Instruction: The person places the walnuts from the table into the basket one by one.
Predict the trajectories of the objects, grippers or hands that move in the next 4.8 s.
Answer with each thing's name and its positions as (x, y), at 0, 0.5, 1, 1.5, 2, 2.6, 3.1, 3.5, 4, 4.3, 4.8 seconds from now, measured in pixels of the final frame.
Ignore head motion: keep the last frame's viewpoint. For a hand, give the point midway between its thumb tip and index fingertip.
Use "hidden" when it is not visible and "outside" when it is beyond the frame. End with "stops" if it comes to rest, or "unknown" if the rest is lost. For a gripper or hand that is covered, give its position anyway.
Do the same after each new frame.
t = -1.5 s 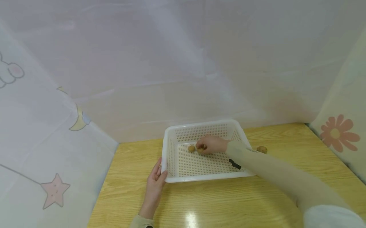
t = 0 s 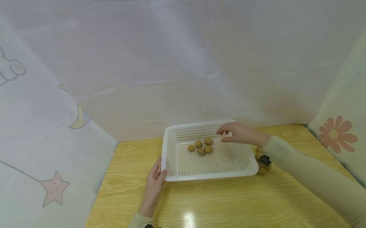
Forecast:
brown walnut: (260, 149) (260, 149) (260, 149) (261, 149) (260, 149) (260, 143) (254, 140) (240, 138) (222, 139) (212, 140) (199, 142)
right hand: (223, 139) (246, 143) (262, 146) (265, 149) (264, 149) (265, 144) (259, 140) (244, 139) (226, 139) (216, 141) (203, 143)

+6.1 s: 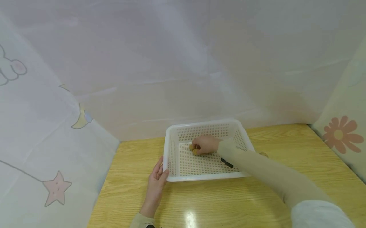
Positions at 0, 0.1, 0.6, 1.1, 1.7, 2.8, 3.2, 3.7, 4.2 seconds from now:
brown walnut: (263, 155) (263, 155) (263, 155) (263, 155) (263, 155) (263, 156) (263, 155) (263, 153) (264, 147)
right hand: (200, 153) (200, 153) (203, 148) (213, 146) (238, 147) (265, 155) (265, 156) (266, 154) (267, 147)

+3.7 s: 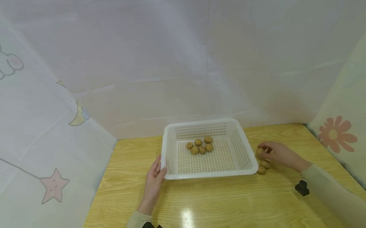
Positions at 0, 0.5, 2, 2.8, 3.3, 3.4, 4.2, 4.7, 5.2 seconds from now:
brown walnut: (260, 152) (261, 146) (204, 147) (200, 155) stops
right hand: (263, 153) (263, 146) (208, 148) (202, 158) (204, 151) (205, 149) (240, 149) (266, 156) (268, 164)

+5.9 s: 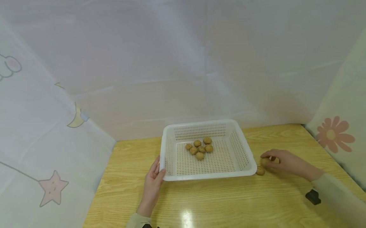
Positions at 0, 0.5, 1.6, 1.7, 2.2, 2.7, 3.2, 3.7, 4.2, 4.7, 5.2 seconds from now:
brown walnut: (265, 162) (263, 155) (216, 143) (212, 143) (194, 150) (190, 158) stops
right hand: (268, 163) (267, 156) (218, 145) (214, 145) (195, 151) (192, 160) (196, 158) (206, 150) (233, 152) (262, 155) (261, 170)

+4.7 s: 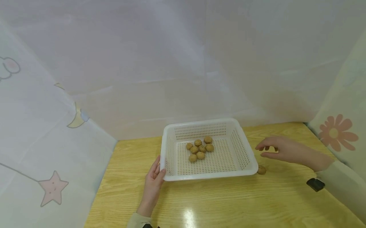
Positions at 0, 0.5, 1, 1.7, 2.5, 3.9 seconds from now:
brown walnut: (261, 170) (262, 170) (262, 169) (264, 151) (217, 130) (212, 142)
right hand: (263, 155) (262, 170) (264, 171) (268, 154) (219, 133) (215, 143)

